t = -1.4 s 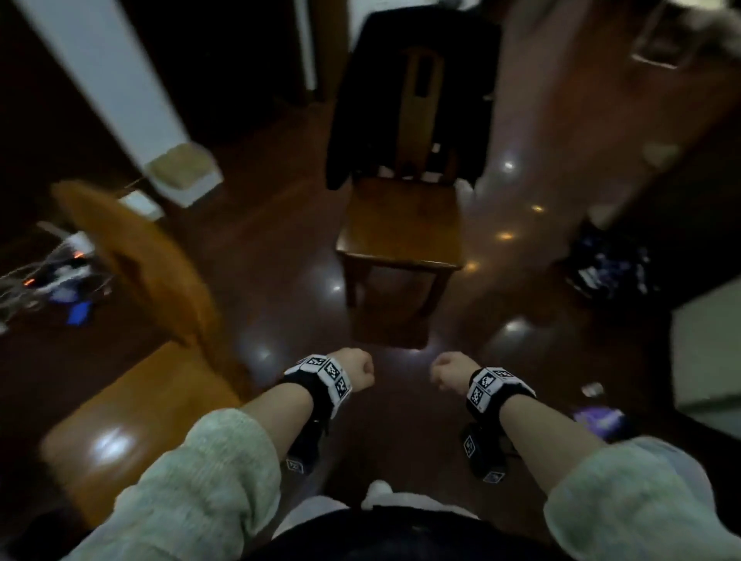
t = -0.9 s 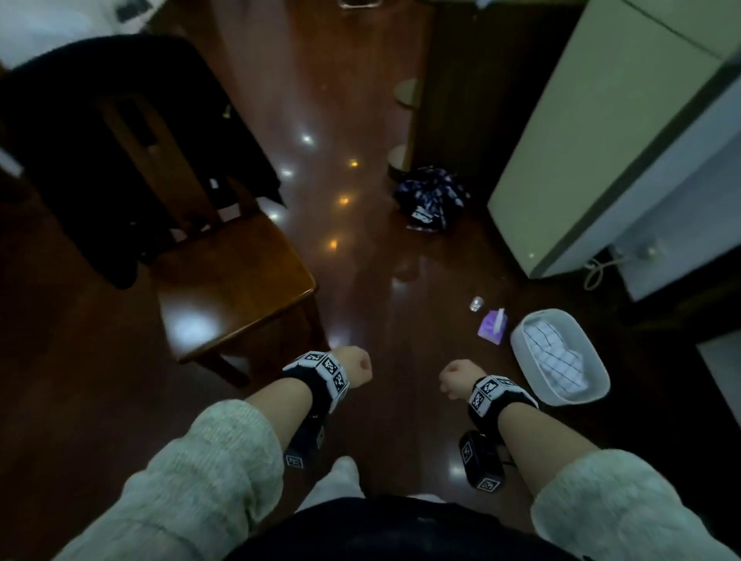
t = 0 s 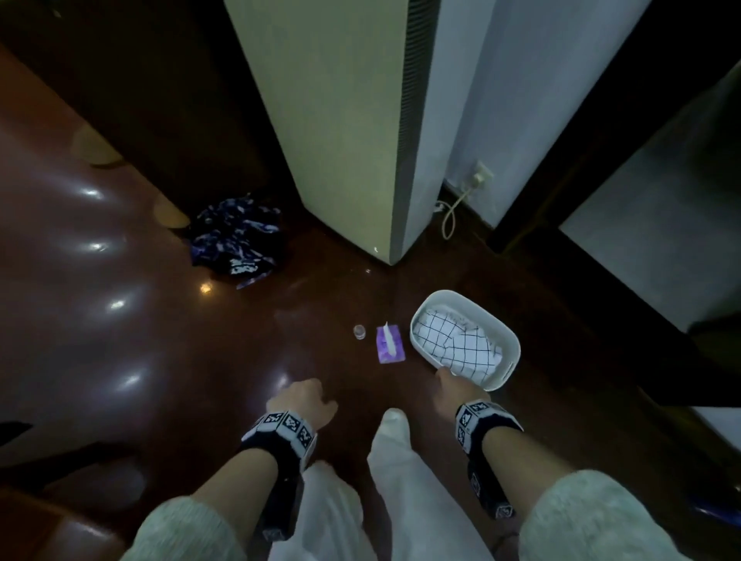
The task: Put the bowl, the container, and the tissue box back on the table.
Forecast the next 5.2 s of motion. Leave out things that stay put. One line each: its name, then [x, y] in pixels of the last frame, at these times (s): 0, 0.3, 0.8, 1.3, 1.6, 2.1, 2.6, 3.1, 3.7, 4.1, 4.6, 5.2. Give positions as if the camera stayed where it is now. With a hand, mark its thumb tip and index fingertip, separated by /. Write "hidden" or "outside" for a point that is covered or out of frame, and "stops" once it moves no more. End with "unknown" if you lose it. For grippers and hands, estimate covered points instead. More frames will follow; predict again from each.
purple tissue pack: [390, 344] [390, 344] [390, 344] [390, 344] [389, 341] [387, 346] [409, 349] [550, 520] outside hidden hidden hidden
small clear container: [359, 332] [359, 332] [359, 332] [359, 332] [364, 333] [357, 336] [352, 336] [456, 417] outside outside hidden hidden
left hand: [334, 402]/[322, 395] [342, 371]/[329, 368] [358, 346]/[345, 324] [362, 344]/[369, 326] [361, 335]/[366, 329] [358, 336]/[359, 331] [351, 333]/[353, 333] [455, 412]/[456, 412] outside outside unknown
right hand: [437, 395]/[440, 382] [434, 386]/[437, 379] [403, 377]/[409, 359] [398, 362]/[405, 348] [396, 357]/[400, 347] [395, 359]/[394, 359] [417, 375]/[416, 377] outside outside unknown

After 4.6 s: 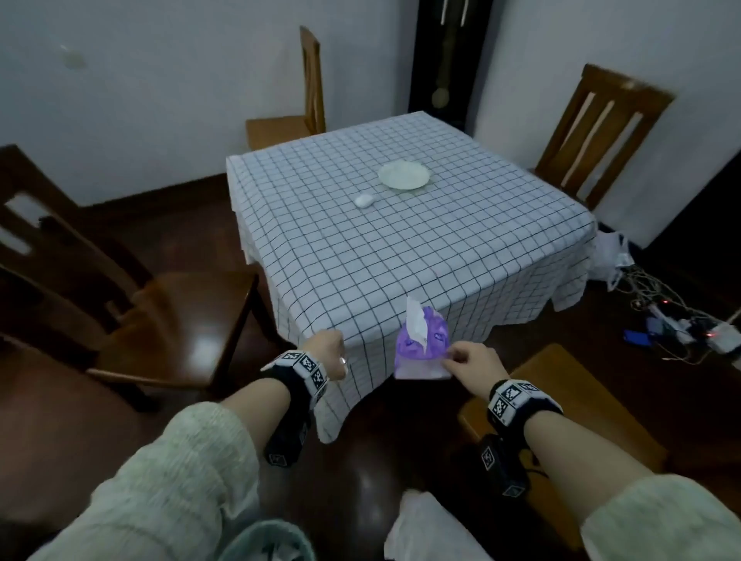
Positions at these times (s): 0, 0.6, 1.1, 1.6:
purple tissue pack: [423, 344] [435, 222] [444, 200] [443, 184]
small clear container: [343, 364] [387, 235] [394, 210] [402, 198]
left hand: [342, 365]/[341, 354] [389, 244]/[382, 233] [395, 218]/[390, 210] [401, 205]/[398, 200]
right hand: [444, 363]/[448, 366] [450, 237]/[454, 243] [458, 216]/[458, 222] [459, 198]/[459, 202]

